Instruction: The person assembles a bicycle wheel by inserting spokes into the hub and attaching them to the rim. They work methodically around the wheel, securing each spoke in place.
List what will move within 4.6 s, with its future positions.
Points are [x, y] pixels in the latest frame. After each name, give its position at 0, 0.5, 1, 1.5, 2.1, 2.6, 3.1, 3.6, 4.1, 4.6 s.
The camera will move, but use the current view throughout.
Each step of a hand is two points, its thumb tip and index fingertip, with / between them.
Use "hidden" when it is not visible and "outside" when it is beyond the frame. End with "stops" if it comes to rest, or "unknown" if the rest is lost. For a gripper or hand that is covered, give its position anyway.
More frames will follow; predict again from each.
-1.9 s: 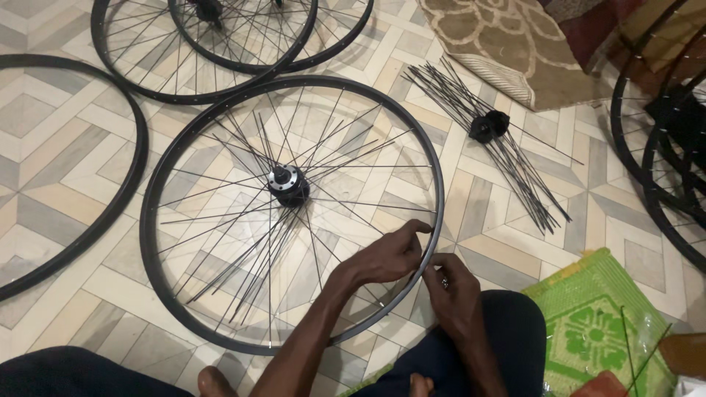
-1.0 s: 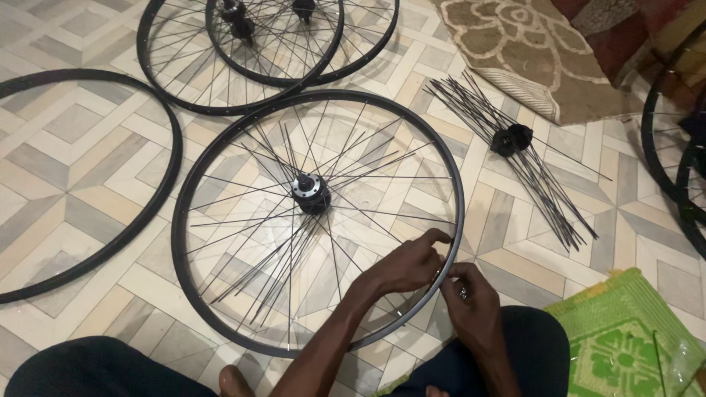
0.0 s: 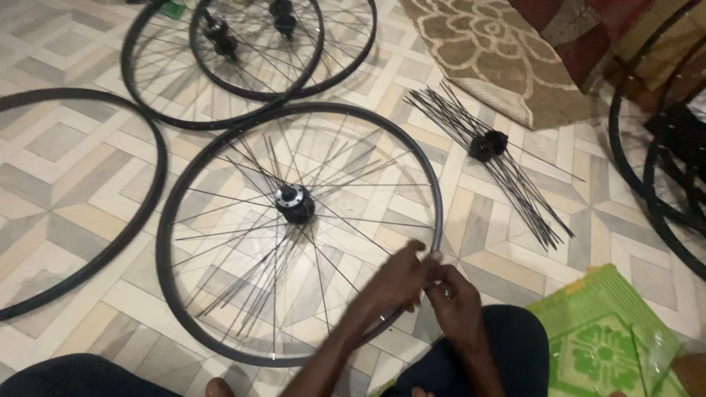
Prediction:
partly laced black bicycle wheel: [296, 215] [290, 223] [217, 196] [132, 153] [139, 122] [195, 124] [261, 170] [296, 142] [303, 173] [308, 200]
left hand: [433, 260]/[424, 252] [423, 260]/[424, 249] outside outside outside [181, 202]/[87, 120] [246, 179]/[240, 169] [280, 193]/[290, 179] [289, 177]/[289, 157] [285, 185]/[294, 174]
right hand: [431, 283]/[430, 274] [595, 335]/[598, 318] [589, 356]/[597, 342] [566, 316]/[583, 304] [245, 197]/[243, 153] [229, 182]/[227, 172] [254, 190]/[256, 180] [277, 176]/[279, 162] [296, 175]/[302, 183] [294, 196]/[296, 195]

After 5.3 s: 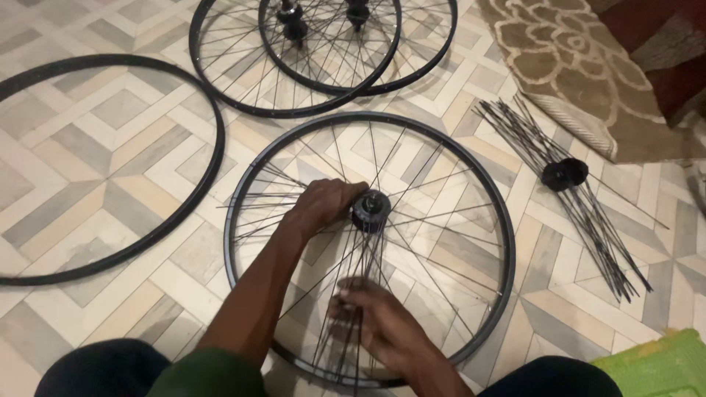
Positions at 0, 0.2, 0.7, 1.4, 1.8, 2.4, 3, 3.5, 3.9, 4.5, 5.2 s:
partly laced black bicycle wheel: [370, 225] [371, 226] [369, 226] [374, 234] [376, 235] [377, 237] [379, 240] [382, 239] [384, 242] [381, 241] [378, 238]
left hand: [354, 205]/[362, 193] [356, 204]/[361, 196] [357, 202]/[363, 193] [382, 259]/[375, 266] [387, 250]/[384, 256] [368, 244]/[357, 226] [396, 253]/[388, 258] [402, 259]/[397, 263] [409, 256]/[404, 271] [360, 245]/[370, 236] [390, 235]/[393, 252]
right hand: [344, 295]/[341, 287] [350, 305]/[345, 299] [399, 304]/[397, 302] [411, 306]/[401, 295] [412, 308]/[402, 299] [418, 307]/[415, 305] [421, 306]/[417, 306] [425, 304]/[417, 302] [418, 313]/[415, 303] [419, 313]/[410, 300] [456, 300]/[456, 289]

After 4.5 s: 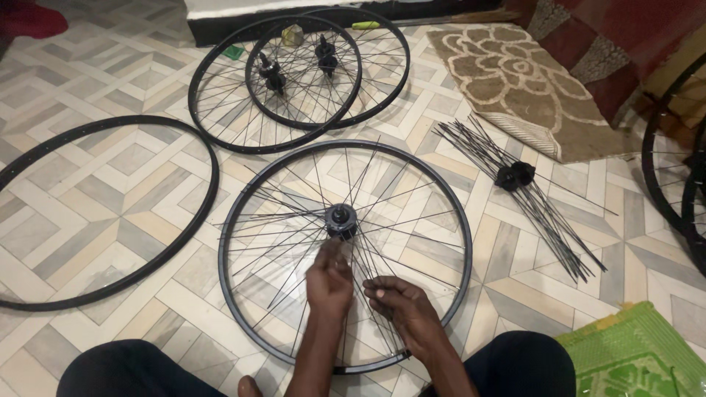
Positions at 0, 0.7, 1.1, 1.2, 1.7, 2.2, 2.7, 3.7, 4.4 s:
partly laced black bicycle wheel: [342, 234] [342, 233] [340, 235] [339, 235] [335, 232] [331, 226] stops
left hand: [325, 237]/[333, 230] [350, 229]/[355, 244] [392, 260]/[392, 262] [396, 263]/[389, 272] [427, 283]/[424, 278] [449, 291]/[445, 280] [446, 281]/[441, 274] [437, 286]/[441, 276] [436, 288]/[438, 279]
right hand: [379, 292]/[372, 283] [412, 280]/[413, 271] [467, 283]/[473, 277] [471, 288]/[470, 287] [464, 284]/[460, 277] [464, 274]/[459, 267] [380, 297]/[379, 273] [463, 297]/[464, 288] [445, 300]/[450, 297]

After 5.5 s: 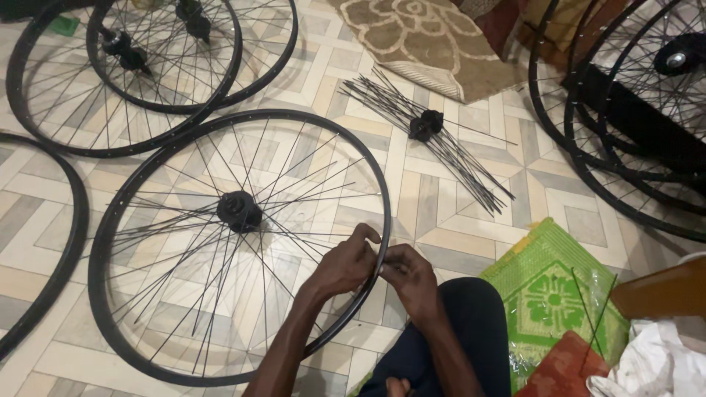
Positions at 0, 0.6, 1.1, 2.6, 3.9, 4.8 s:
left hand: [373, 254]/[374, 241] [365, 254]/[368, 241] [360, 252]/[364, 244] [361, 253]/[363, 248] [362, 254]/[363, 244] [363, 282]/[354, 262]

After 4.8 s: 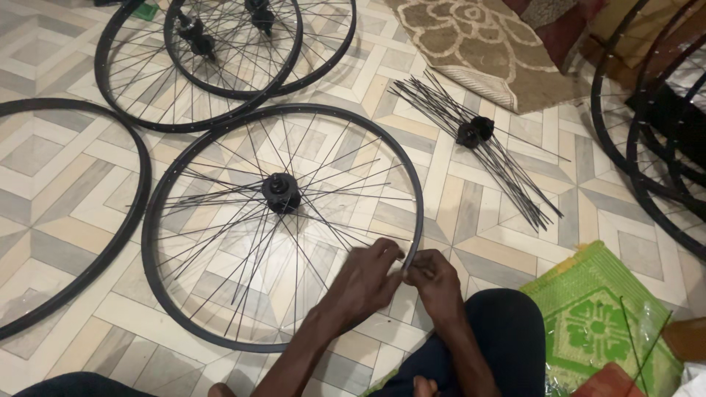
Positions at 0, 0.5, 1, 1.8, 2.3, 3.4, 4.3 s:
left hand: [403, 277]/[396, 256] [406, 278]/[398, 266] [411, 259]/[399, 265] [395, 258]/[403, 255] [385, 265]/[404, 254] [392, 265]/[400, 255] [394, 269]/[401, 252]
right hand: [408, 268]/[410, 260] [484, 276]/[485, 265] [540, 368]/[541, 359] [602, 329]/[591, 321] [430, 275]/[429, 266] [404, 280]/[409, 279] [404, 277]/[407, 273]

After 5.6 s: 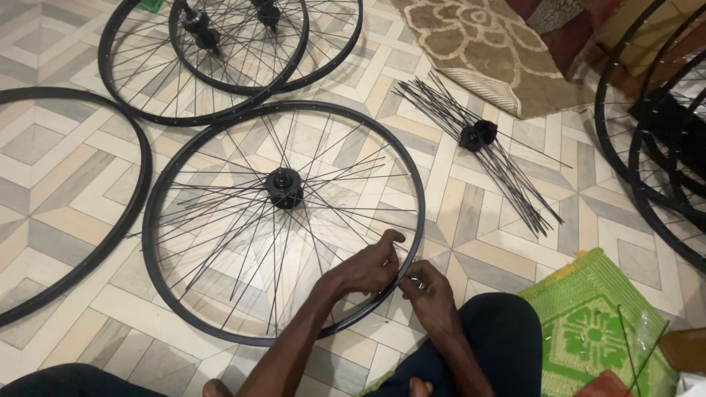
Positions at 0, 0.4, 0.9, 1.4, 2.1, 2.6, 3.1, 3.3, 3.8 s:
left hand: [395, 263]/[399, 240] [399, 266]/[400, 237] [275, 210]/[271, 183] [277, 211]/[273, 202] [286, 225]/[295, 226] [345, 252]/[307, 226] [366, 233]/[326, 216] [365, 234]/[330, 221] [401, 260]/[399, 260]
right hand: [400, 279]/[401, 276] [402, 281]/[403, 277] [407, 278]/[404, 272] [412, 274]/[408, 271] [412, 274]/[411, 268] [416, 271]/[414, 267] [417, 266]/[411, 265] [410, 266]/[406, 268] [415, 263]/[409, 264]

